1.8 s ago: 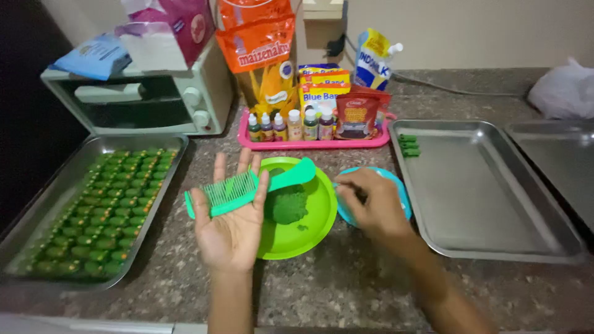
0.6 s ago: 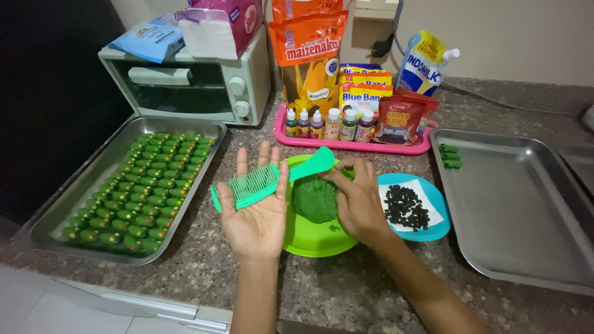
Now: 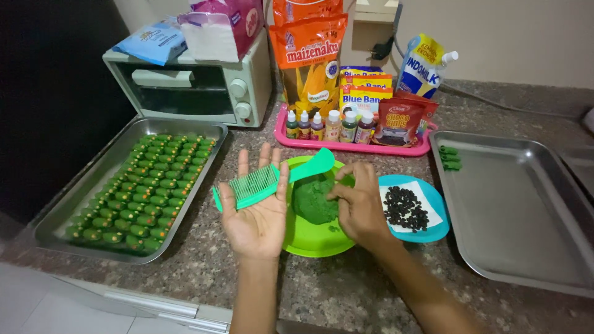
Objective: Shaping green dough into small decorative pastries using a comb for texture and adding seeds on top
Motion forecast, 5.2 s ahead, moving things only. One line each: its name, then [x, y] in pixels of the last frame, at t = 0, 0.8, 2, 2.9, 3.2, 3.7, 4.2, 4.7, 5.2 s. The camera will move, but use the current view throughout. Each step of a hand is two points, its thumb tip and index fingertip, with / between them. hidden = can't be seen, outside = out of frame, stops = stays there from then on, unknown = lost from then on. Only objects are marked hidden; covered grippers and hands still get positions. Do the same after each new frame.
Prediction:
green plastic comb: [274, 181] [275, 184] [269, 182] [276, 183] [272, 183] [279, 184] [281, 183] [296, 184] [287, 187]
left hand: [220, 183]/[242, 152] [228, 182]/[249, 152] [219, 184]/[238, 155] [225, 183]/[246, 152] [223, 183]/[242, 154] [227, 181]/[250, 151] [230, 181]/[252, 150] [249, 180]/[268, 162] [244, 179]/[268, 155]
right hand: [347, 194]/[332, 203] [280, 237]/[265, 218] [338, 208]/[316, 190] [299, 233]/[266, 202] [275, 233]/[257, 213] [305, 237]/[267, 212] [279, 229]/[266, 211] [250, 176]/[238, 138] [252, 192]/[236, 147]

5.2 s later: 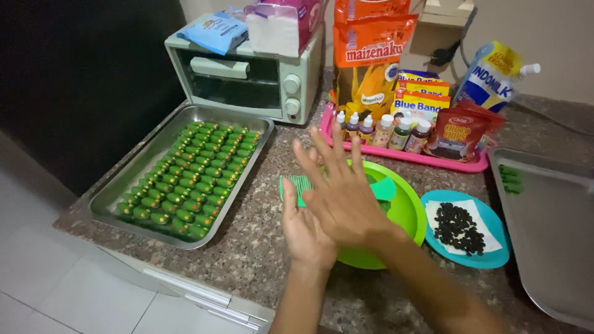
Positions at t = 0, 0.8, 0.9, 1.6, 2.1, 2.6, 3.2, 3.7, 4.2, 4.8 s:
green plastic comb: [336, 190] [336, 191] [326, 189] [312, 189] [309, 187] [321, 187] [338, 190] [349, 195] [360, 198] [358, 196]
small green dough piece: hidden hidden [322, 227] hidden hidden [317, 227] [314, 205] hidden hidden [325, 185]
left hand: [293, 177]/[320, 155] [284, 181]/[307, 147] [277, 180]/[303, 149] [268, 186]/[287, 148] [262, 186]/[282, 149] [270, 185]/[295, 150] [278, 184]/[308, 151] [297, 188]/[332, 156] [306, 186]/[346, 156] [308, 182]/[333, 153]
right hand: [303, 192]/[292, 144] [309, 171]/[309, 130] [309, 172]/[309, 130] [292, 171]/[299, 123] [298, 167]/[312, 125] [324, 163]/[326, 126] [318, 211]/[311, 198] [312, 166]/[308, 135] [324, 131]/[320, 101] [336, 178]/[331, 154]

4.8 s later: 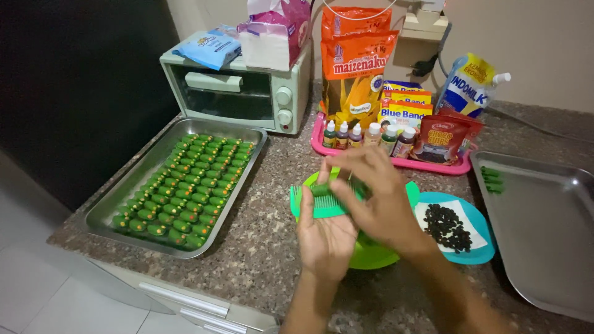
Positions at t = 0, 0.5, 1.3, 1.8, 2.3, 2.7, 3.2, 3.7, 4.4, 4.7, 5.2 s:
small green dough piece: [321, 189] [328, 191] [326, 195] [330, 194] [330, 200] [335, 203] [334, 199] [326, 199] [320, 198] stops
right hand: [332, 181]/[326, 160] [328, 197]/[323, 185] [331, 201]/[323, 185] [328, 201]/[326, 182] [331, 206]/[327, 195] [338, 212]/[336, 193] [334, 207]/[337, 198] [373, 203]/[375, 200] [450, 210]/[446, 210] [438, 231]/[432, 227] [436, 240]/[429, 236]

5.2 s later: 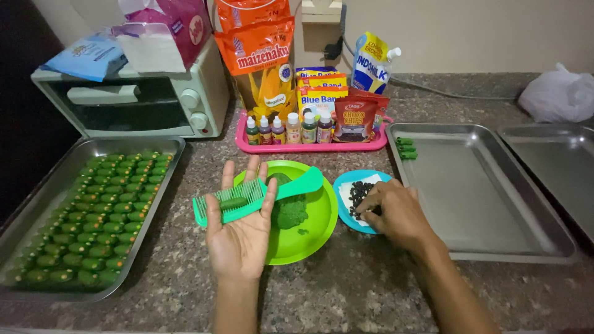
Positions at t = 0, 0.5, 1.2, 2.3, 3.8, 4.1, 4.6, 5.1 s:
small green dough piece: [233, 202] [234, 204] [243, 206] hidden [229, 205] [238, 206] [242, 207] [254, 202]
dark chocolate chip: hidden hidden [249, 199] hidden [224, 205] [233, 204] hidden hidden
dark chocolate chip: hidden hidden hidden hidden hidden [323, 205] [232, 216] hidden
left hand: [206, 193]/[230, 162] [207, 194]/[230, 163] [219, 196]/[240, 165] [220, 197]/[240, 166] [204, 197]/[225, 165] [212, 195]/[233, 164] [222, 196]/[242, 165] [221, 197]/[241, 166]
right hand: [364, 216]/[357, 214] [371, 212]/[367, 211] [253, 200]/[255, 198] [229, 207]/[224, 212] [360, 211]/[355, 212] [325, 210]/[325, 208] [233, 219]/[236, 219] [234, 215]/[229, 203]

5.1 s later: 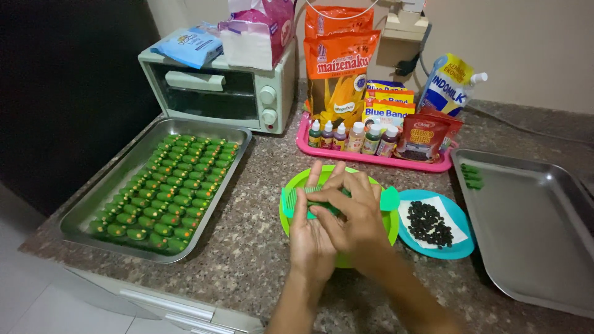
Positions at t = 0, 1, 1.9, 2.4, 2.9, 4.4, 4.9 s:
green plastic comb: [339, 200] [338, 200] [335, 195] [332, 195] [326, 194] [307, 191] [303, 192]
small green dough piece: [330, 199] [362, 192] [475, 189] stops
left hand: [298, 189]/[319, 163] [293, 189]/[316, 162] [297, 183]/[316, 158] [293, 182]/[312, 158] [287, 182]/[303, 157] [258, 189]/[278, 161] [257, 190]/[276, 159]
right hand: [310, 209]/[307, 196] [363, 200]/[362, 189] [481, 192]/[481, 190] [478, 192]/[482, 193] [506, 185]/[500, 185] [342, 223]/[342, 212] [351, 228]/[345, 210]

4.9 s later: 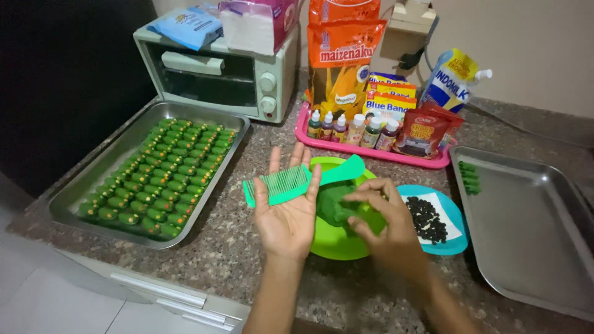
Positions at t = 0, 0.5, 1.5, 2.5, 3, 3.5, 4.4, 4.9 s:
green plastic comb: [303, 181] [304, 181] [301, 180] [300, 180] [303, 182] [306, 184] [318, 186] [324, 187]
small green dough piece: hidden [341, 207] [291, 208] [291, 207] [296, 208] [295, 216] [302, 219] [306, 220]
left hand: [256, 176]/[276, 146] [257, 176]/[277, 147] [254, 176]/[273, 150] [253, 178]/[272, 151] [255, 178]/[277, 148] [260, 178]/[281, 151] [271, 162]/[309, 148] [278, 173]/[305, 146]
right hand: [349, 219]/[344, 201] [342, 212]/[345, 201] [356, 194]/[348, 183] [363, 198]/[352, 210] [335, 222]/[308, 198] [324, 234]/[300, 227] [281, 198]/[284, 151] [300, 172]/[307, 127]

